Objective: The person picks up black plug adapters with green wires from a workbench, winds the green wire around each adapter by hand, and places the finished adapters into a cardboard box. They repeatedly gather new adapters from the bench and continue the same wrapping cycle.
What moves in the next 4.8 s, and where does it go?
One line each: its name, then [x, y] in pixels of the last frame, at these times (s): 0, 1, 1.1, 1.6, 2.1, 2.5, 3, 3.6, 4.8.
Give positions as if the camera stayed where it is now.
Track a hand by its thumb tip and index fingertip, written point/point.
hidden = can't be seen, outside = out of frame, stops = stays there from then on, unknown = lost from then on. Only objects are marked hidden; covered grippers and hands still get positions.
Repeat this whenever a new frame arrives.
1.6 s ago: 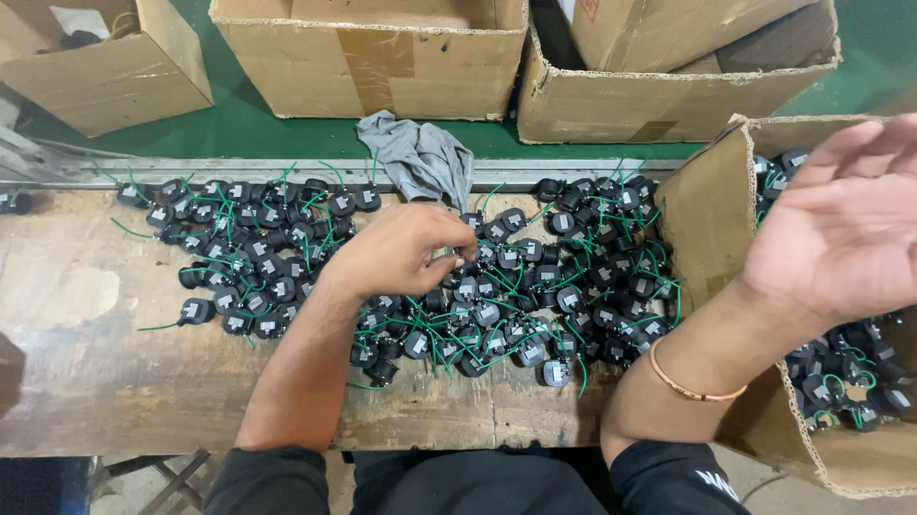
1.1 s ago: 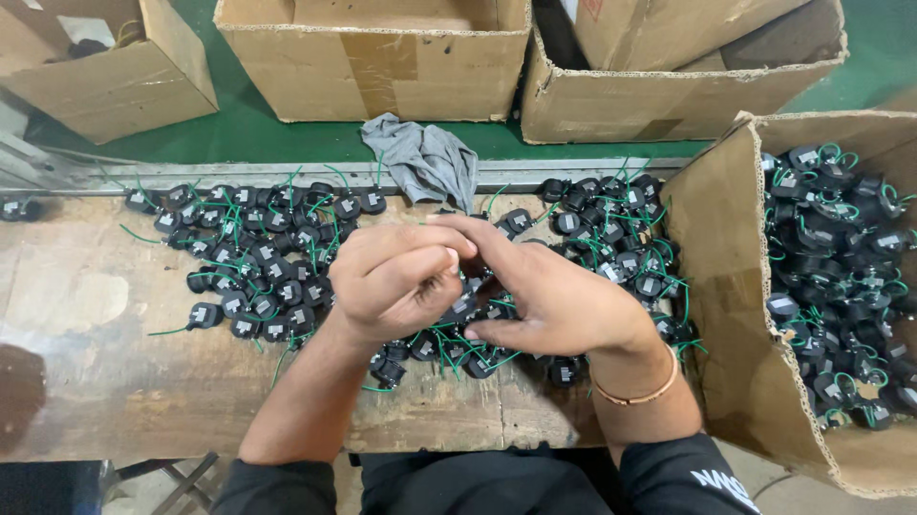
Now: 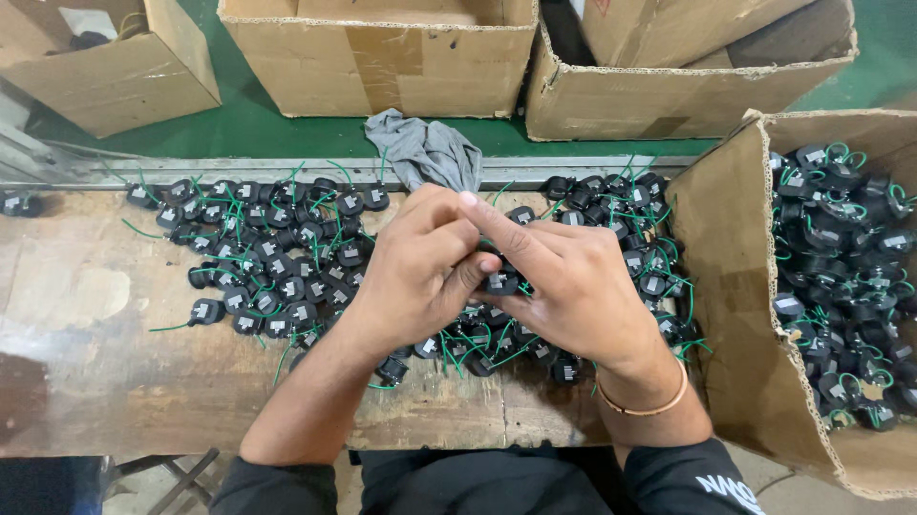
black adapter with green wire: [502, 283] [599, 223] [568, 228] [538, 252] hidden hidden hidden hidden [623, 191]
black adapter with green wire: hidden [419, 209] [427, 213] [483, 242] [489, 284] [482, 286] [633, 212] [527, 238] [660, 161]
black adapter with green wire: hidden [447, 217] [447, 217] [447, 217] [447, 217] [453, 227] [461, 240] [471, 255] [705, 138]
left hand: [505, 265]/[468, 253] [418, 205]/[421, 182] [448, 220]/[448, 197] [473, 268]/[476, 273] [482, 268]/[481, 258] [505, 270]/[457, 251] [454, 250]/[461, 247] [417, 237]/[445, 221] [466, 264]/[443, 234]
right hand: [488, 300]/[469, 193] [536, 236]/[549, 160] [518, 263]/[521, 177] [492, 282]/[486, 216] [480, 317]/[478, 264] [466, 310]/[471, 256] [580, 221]/[592, 171] [491, 302]/[482, 206] [707, 191]/[685, 140]

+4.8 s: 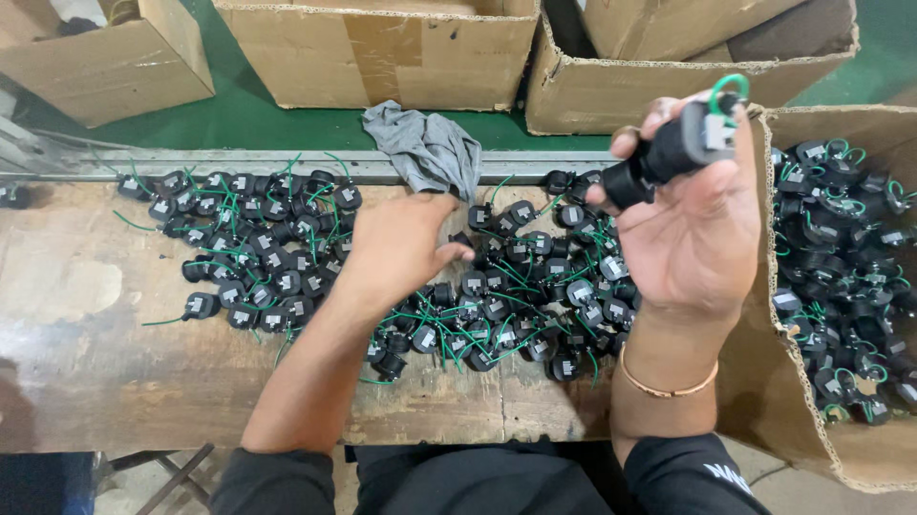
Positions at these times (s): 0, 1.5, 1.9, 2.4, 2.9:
black adapter with green wire: [709, 132] [532, 282] [623, 238] [750, 232] [722, 221]
black adapter with green wire: [461, 246] [486, 262] [570, 217] [703, 192] [685, 179]
left hand: [465, 258]/[441, 228] [493, 265]/[466, 243] [497, 217]/[487, 187] [478, 263]/[483, 229] [460, 204]/[451, 178]
right hand: [711, 185]/[689, 133] [486, 298]/[480, 237] [539, 251]/[556, 189] [659, 215]/[690, 159] [642, 214]/[663, 152]

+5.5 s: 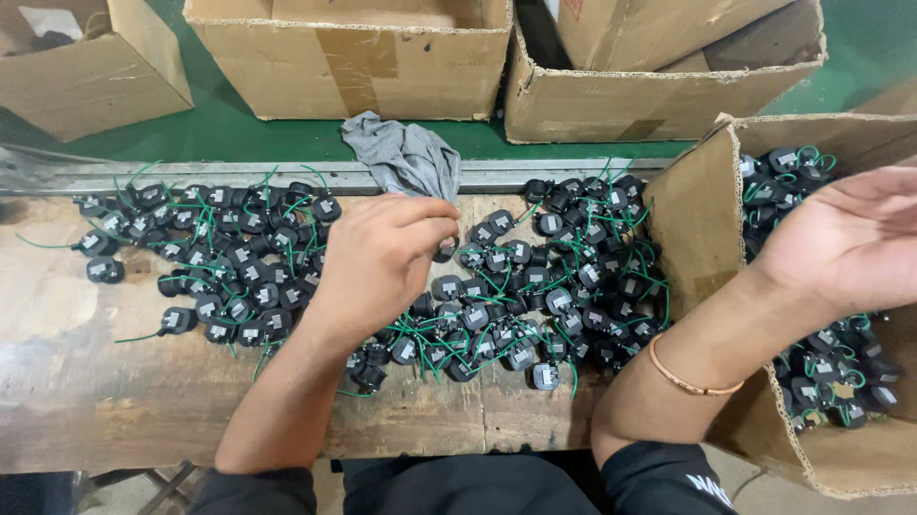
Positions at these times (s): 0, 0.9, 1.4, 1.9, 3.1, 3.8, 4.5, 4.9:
black adapter with green wire: [446, 248] [477, 264] [509, 272] [614, 240] [633, 223] [507, 278] [526, 281] hidden
black adapter with green wire: hidden hidden hidden hidden [443, 246] [468, 284] [481, 283] [468, 285]
left hand: [434, 240]/[450, 231] [462, 294]/[461, 265] [458, 277]/[433, 252] [457, 301]/[456, 294] [419, 242]/[434, 235] [440, 276]/[439, 259] [441, 277]/[451, 257] [464, 269]/[443, 259]

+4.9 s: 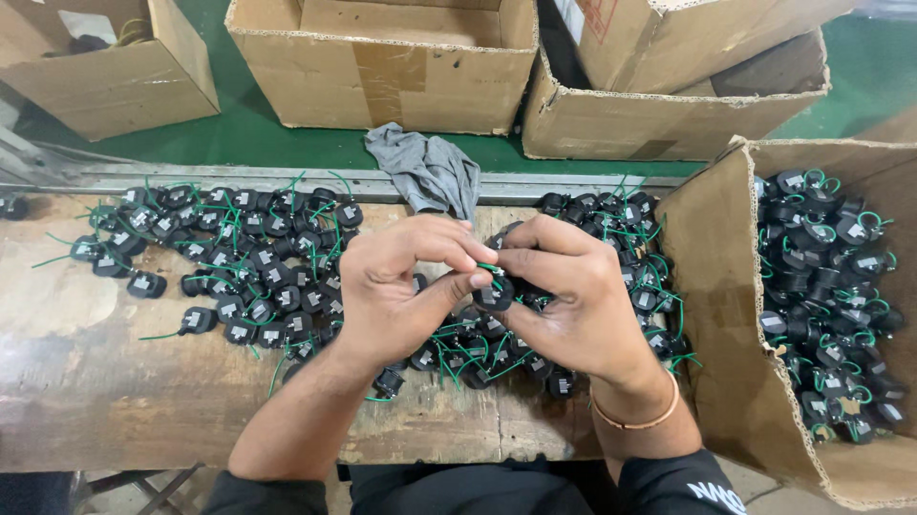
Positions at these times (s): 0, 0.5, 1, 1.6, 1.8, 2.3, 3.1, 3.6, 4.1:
black adapter with green wire: [494, 292] [675, 215] [692, 218] [548, 244] hidden hidden hidden hidden hidden
black adapter with green wire: hidden hidden hidden [485, 279] [470, 303] [514, 254] [747, 264] [729, 282] [572, 280]
black adapter with green wire: hidden hidden hidden hidden hidden hidden [458, 258] [461, 257] [465, 279]
left hand: [491, 276]/[473, 265] [486, 257]/[484, 215] [485, 265]/[480, 264] [456, 252]/[471, 242] [461, 257]/[464, 244] [496, 276]/[486, 250] [450, 281]/[440, 258] [448, 254]/[450, 252] [431, 261]/[458, 251]
right hand: [492, 295]/[496, 263] [620, 219]/[681, 169] [652, 203]/[656, 196] [512, 294]/[509, 212] [462, 346]/[442, 269] [499, 271]/[502, 216] [659, 230]/[724, 225] [659, 248]/[696, 219] [504, 292]/[522, 203]

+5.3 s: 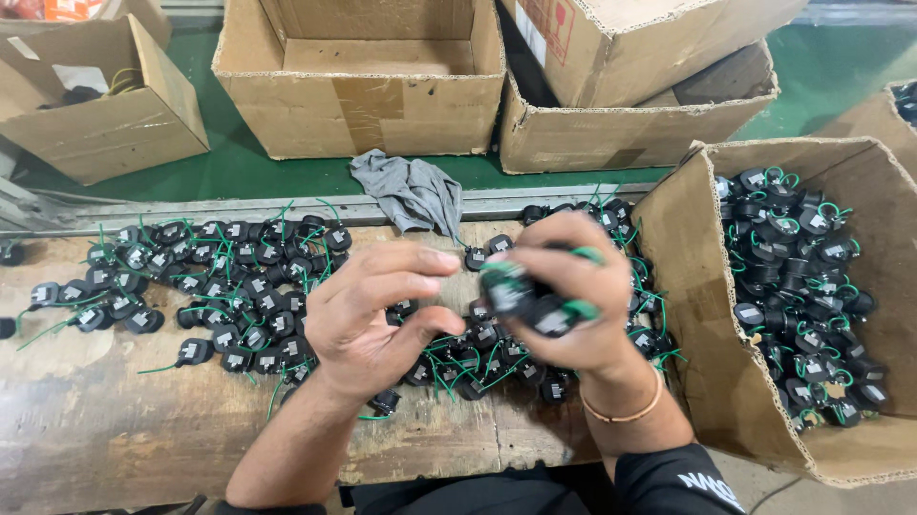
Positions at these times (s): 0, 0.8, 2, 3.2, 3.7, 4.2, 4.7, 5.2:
black adapter with green wire: [506, 289] [864, 216] hidden hidden hidden hidden hidden hidden
black adapter with green wire: [474, 259] [474, 259] [453, 265] [478, 283] [633, 311] hidden hidden hidden
left hand: [462, 321]/[429, 284] [465, 285]/[440, 241] [453, 252]/[460, 243] [475, 277]/[453, 274] [509, 348]/[499, 316] [339, 371]/[316, 340] [382, 368]/[329, 313] [430, 351]/[391, 291]
right hand: [494, 301]/[510, 252] outside [789, 285]/[869, 196] [481, 297]/[465, 252] [637, 329]/[646, 289] [644, 377]/[689, 353] [479, 448]/[465, 425] [445, 462]/[426, 404]

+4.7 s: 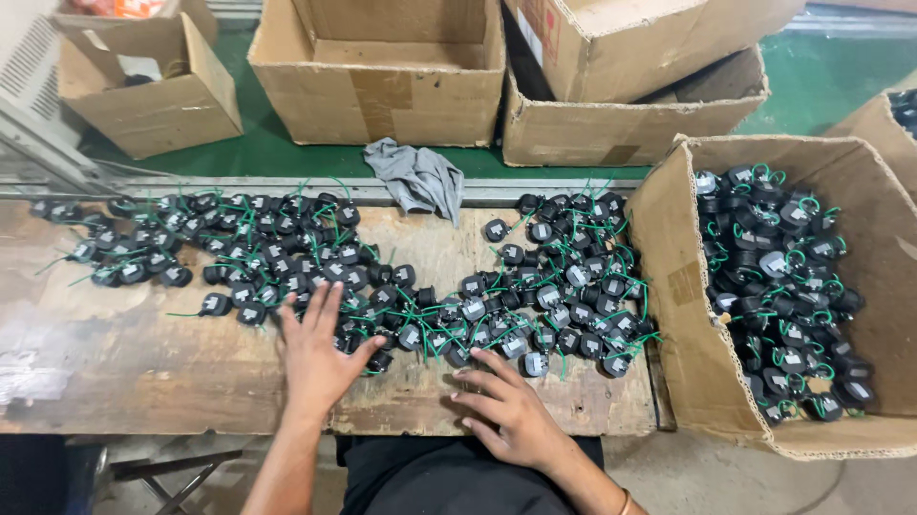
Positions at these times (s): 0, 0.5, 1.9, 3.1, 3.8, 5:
pile of black adapters with green wires: [258, 255] [258, 252] [291, 252] [322, 250] [356, 269] [351, 270]
left hand: [384, 344]/[338, 290] [430, 331]/[396, 273] [361, 302]/[319, 266] [212, 193]/[176, 178] [327, 298]/[301, 269] [245, 330]/[223, 310]
right hand: [469, 424]/[456, 400] [437, 436]/[422, 379] [433, 426]/[413, 407] [416, 420]/[397, 398] [415, 418]/[395, 395] [418, 412]/[399, 400]

